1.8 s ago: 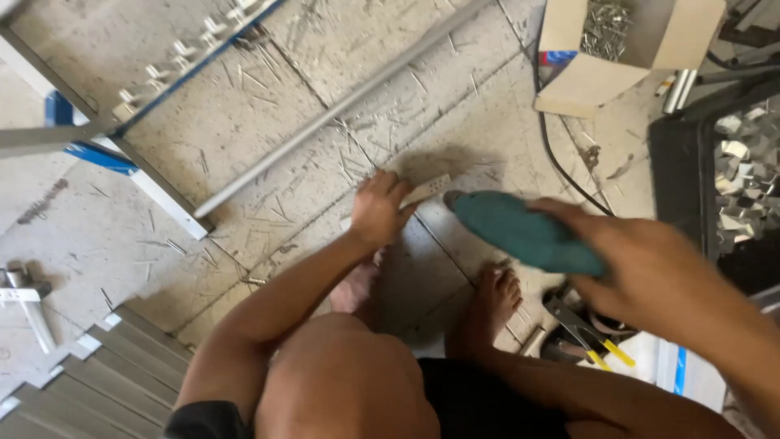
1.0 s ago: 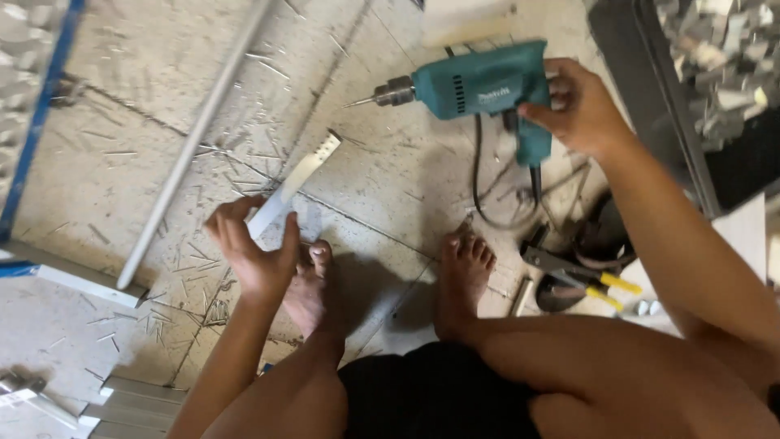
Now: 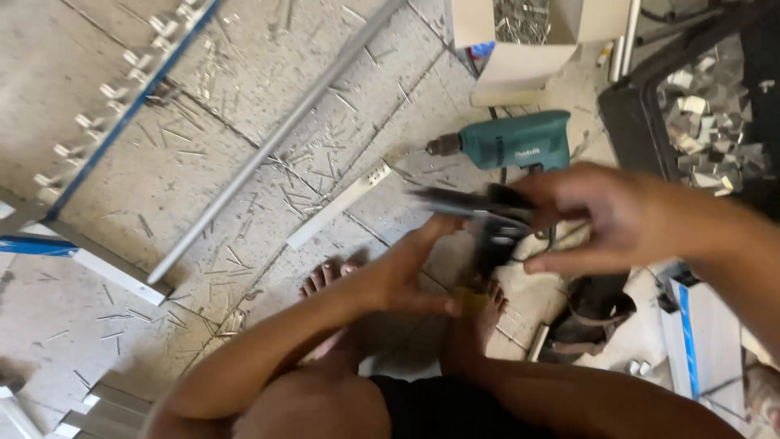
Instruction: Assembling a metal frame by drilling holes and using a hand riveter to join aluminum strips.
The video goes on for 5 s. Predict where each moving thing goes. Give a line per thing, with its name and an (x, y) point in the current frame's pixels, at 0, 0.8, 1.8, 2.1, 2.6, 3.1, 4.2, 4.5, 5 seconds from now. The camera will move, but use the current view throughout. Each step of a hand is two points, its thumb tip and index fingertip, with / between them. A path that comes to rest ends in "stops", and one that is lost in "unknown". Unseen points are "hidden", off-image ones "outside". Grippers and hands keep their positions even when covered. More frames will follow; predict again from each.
short drilled aluminum strip: (340, 205) (340, 205) (340, 205) (340, 205) (340, 205) (340, 205) (380, 199) (383, 196) (386, 196)
black hand riveter with yellow grips: (490, 232) (382, 305) (448, 382) (435, 395) (414, 332) (403, 256) (441, 229) (432, 243) (431, 235)
small silver rivet: hidden hidden (446, 272) (441, 290) (416, 184) (387, 132) hidden hidden hidden
left hand: (458, 311)/(474, 224) (406, 293)/(387, 265) (426, 327)/(442, 278) (426, 321)/(432, 292) (406, 267)/(418, 222) (411, 229)/(411, 186) (385, 204)/(371, 191) stops
right hand: (536, 273)/(524, 242) (557, 31)/(545, 9) (466, 274)/(454, 266) (458, 283)/(441, 277) (436, 275)/(423, 182) (451, 251)/(470, 252) (460, 265)/(464, 259) (458, 279)/(461, 264) (463, 275)/(469, 262)

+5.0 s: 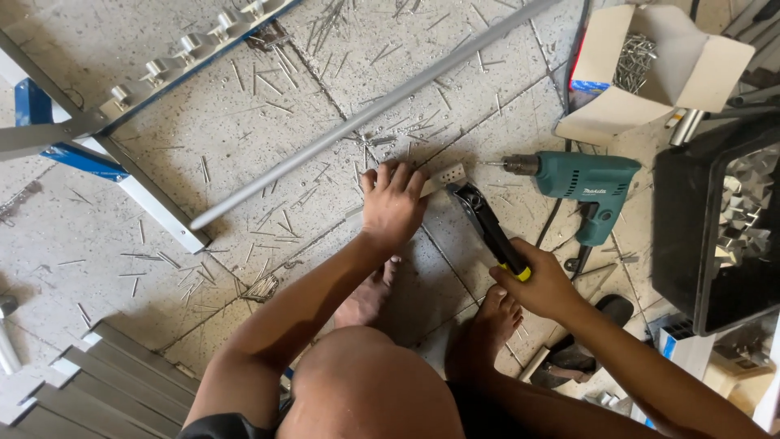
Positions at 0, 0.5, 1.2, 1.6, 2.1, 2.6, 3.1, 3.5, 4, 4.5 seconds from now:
short drilled aluminum strip: (433, 184) (434, 182) (410, 199) stops
black hand riveter with yellow grips: (489, 230) (491, 228) (490, 218) (491, 230) (492, 237) (488, 230) (483, 228) (501, 235) (493, 261) (512, 251)
left hand: (425, 193)/(423, 176) (427, 198)/(425, 177) (457, 179)/(509, 188) (428, 183)/(483, 206) (431, 184)/(485, 213) (433, 183)/(488, 208) (428, 182)/(483, 207) (507, 236)/(499, 221) (488, 285)/(493, 254) (513, 267)/(510, 213)
right hand: (497, 274)/(504, 263) (507, 272)/(517, 257) (507, 250)/(515, 253) (518, 275)/(516, 247) (524, 306)/(529, 250) (513, 272)/(514, 250) (498, 264)/(511, 265) (507, 280)/(516, 249) (663, 70)/(655, 56) (658, 72)/(653, 61)

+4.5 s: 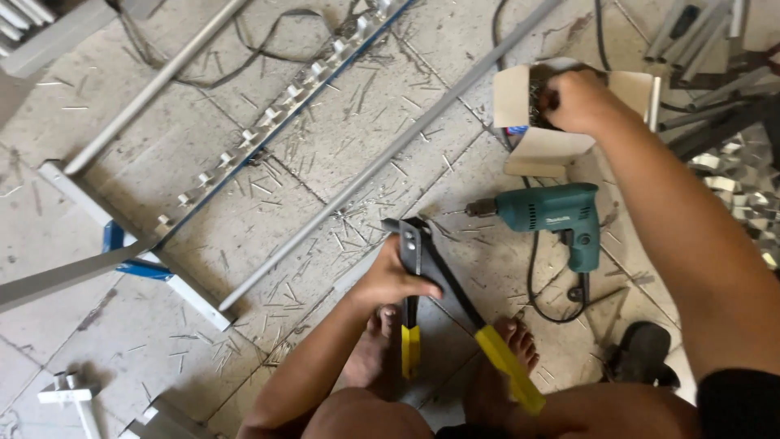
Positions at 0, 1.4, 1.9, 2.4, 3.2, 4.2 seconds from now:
black hand riveter with yellow grips: (439, 283) (439, 247) (455, 261) (440, 261) (440, 267) (440, 273)
small silver rivet: hidden (362, 214) (392, 218) hidden hidden hidden
left hand: (439, 296)/(433, 251) (471, 246)/(433, 236) (454, 231)/(452, 240) (434, 224)/(444, 250) (402, 220)/(436, 251) (395, 227)/(429, 255)
right hand: (554, 114)/(549, 107) (444, 326)/(455, 277) (449, 322)/(461, 306) (457, 303)/(470, 306) (460, 299)/(473, 295) (464, 320)/(470, 307)

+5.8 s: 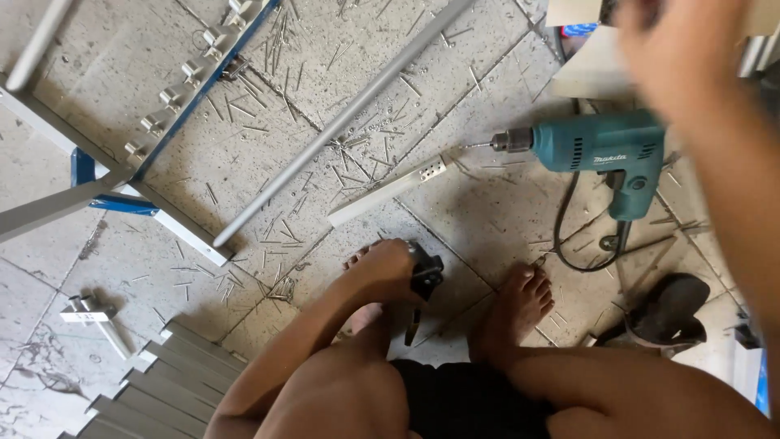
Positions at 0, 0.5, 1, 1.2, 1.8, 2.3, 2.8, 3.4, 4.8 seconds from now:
short drilled aluminum strip: (388, 193) (388, 193) (388, 193) (388, 193) (388, 193) (388, 193) (388, 193) (388, 193) (382, 209)
black hand riveter with yellow grips: (422, 280) (427, 280) (446, 275) (457, 276) (458, 282) (492, 242) (491, 232) (492, 233) (479, 226)
left hand: (430, 313)/(405, 279) (435, 303)/(407, 272) (435, 291)/(430, 268) (449, 300)/(438, 271) (444, 302)/(437, 277) (499, 205)/(492, 222) (475, 185)/(491, 204) (454, 188)/(488, 205) (427, 180)/(470, 213)

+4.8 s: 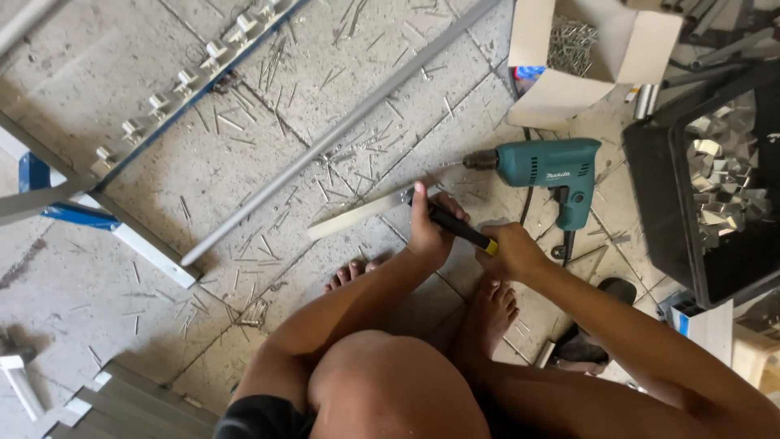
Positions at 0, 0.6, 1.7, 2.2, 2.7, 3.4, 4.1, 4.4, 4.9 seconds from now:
short drilled aluminum strip: (368, 211) (370, 211) (369, 193) (369, 195) (372, 190) (365, 210) stops
black hand riveter with yellow grips: (456, 226) (456, 232) (464, 212) (462, 210) (477, 221) (477, 219) (459, 269) (445, 249) (477, 251)
left hand: (409, 182)/(449, 211) (410, 185)/(450, 216) (414, 166)/(457, 194) (446, 164)/(460, 191) (424, 162)/(459, 194) (463, 168)/(471, 191) (450, 295)/(446, 270) (446, 273)/(438, 247) (461, 272)/(447, 244)
right hand: (478, 251)/(485, 249) (475, 262)/(486, 256) (481, 246)/(490, 237) (478, 238)/(489, 236) (506, 268)/(510, 238) (480, 250)/(491, 243) (598, 38)/(590, 25) (566, 40)/(570, 23) (585, 41)/(580, 28)

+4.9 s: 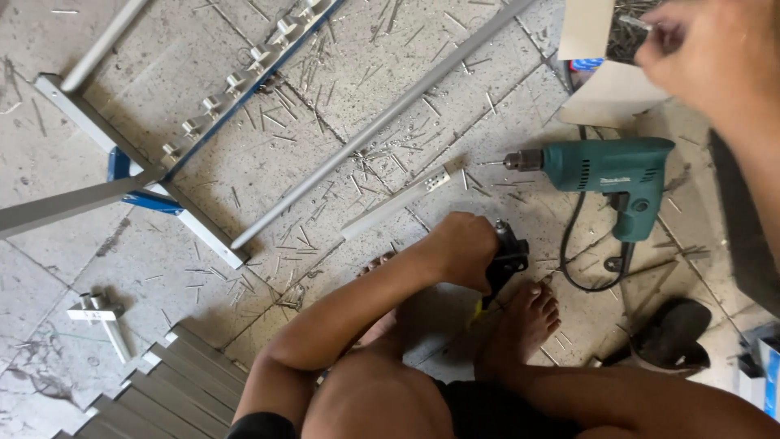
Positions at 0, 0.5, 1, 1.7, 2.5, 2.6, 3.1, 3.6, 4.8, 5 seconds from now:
black hand riveter with yellow grips: (503, 266) (493, 287) (470, 271) (422, 245) (469, 284) (469, 284) (453, 278) (490, 253) (490, 249) (486, 246)
small silver rivet: (635, 22) (497, 253) hidden hidden (475, 250) (476, 250) (437, 198) hidden hidden hidden
left hand: (483, 286)/(472, 255) (469, 287)/(466, 277) (470, 299)/(450, 262) (434, 265)/(416, 232) (448, 289)/(447, 273) (445, 289)/(446, 275) (504, 286)/(490, 263) (504, 221)/(495, 232) (448, 195)/(482, 226) (431, 196)/(472, 230)
right hand: (660, 34)/(656, 18) (502, 254)/(504, 260) (510, 235)/(508, 227) (479, 324)/(480, 312) (483, 242)/(478, 234) (483, 245)/(476, 233) (498, 278)/(493, 238) (480, 304)/(488, 272) (529, 308)/(541, 274) (499, 292)/(516, 281)

